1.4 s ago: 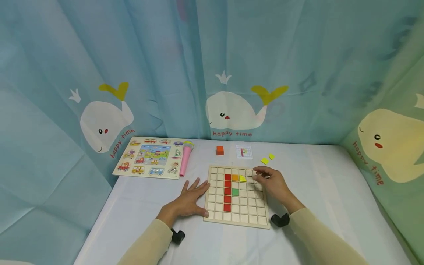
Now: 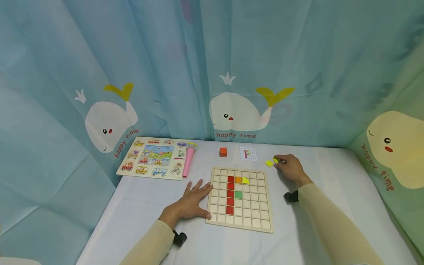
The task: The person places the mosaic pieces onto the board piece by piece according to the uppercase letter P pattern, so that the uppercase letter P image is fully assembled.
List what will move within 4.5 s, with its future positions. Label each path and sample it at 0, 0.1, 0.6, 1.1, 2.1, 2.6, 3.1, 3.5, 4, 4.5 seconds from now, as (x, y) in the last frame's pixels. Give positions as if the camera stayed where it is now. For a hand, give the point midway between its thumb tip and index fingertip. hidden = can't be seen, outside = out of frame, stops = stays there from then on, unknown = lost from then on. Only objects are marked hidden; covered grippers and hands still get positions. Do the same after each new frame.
yellow quarter-circle mosaic piece: (276, 160) (276, 161) (279, 168) (281, 169) (280, 170) (279, 169) (261, 179) (250, 189) (246, 193) (246, 194)
right hand: (284, 161) (284, 162) (288, 167) (290, 169) (289, 170) (288, 169) (271, 179) (258, 190) (254, 194) (254, 196)

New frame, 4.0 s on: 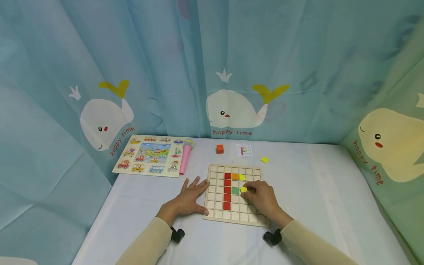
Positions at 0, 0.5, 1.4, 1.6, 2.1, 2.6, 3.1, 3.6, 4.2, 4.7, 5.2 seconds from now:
yellow square mosaic piece: (264, 160) (264, 160) (264, 160) (264, 160) (264, 160) (265, 160) (264, 161) (266, 157) (263, 158) (256, 168) (244, 181)
right hand: (251, 191) (251, 192) (256, 183) (266, 170) (276, 159) (275, 161) (276, 161) (277, 157) (274, 159) (266, 168) (255, 182)

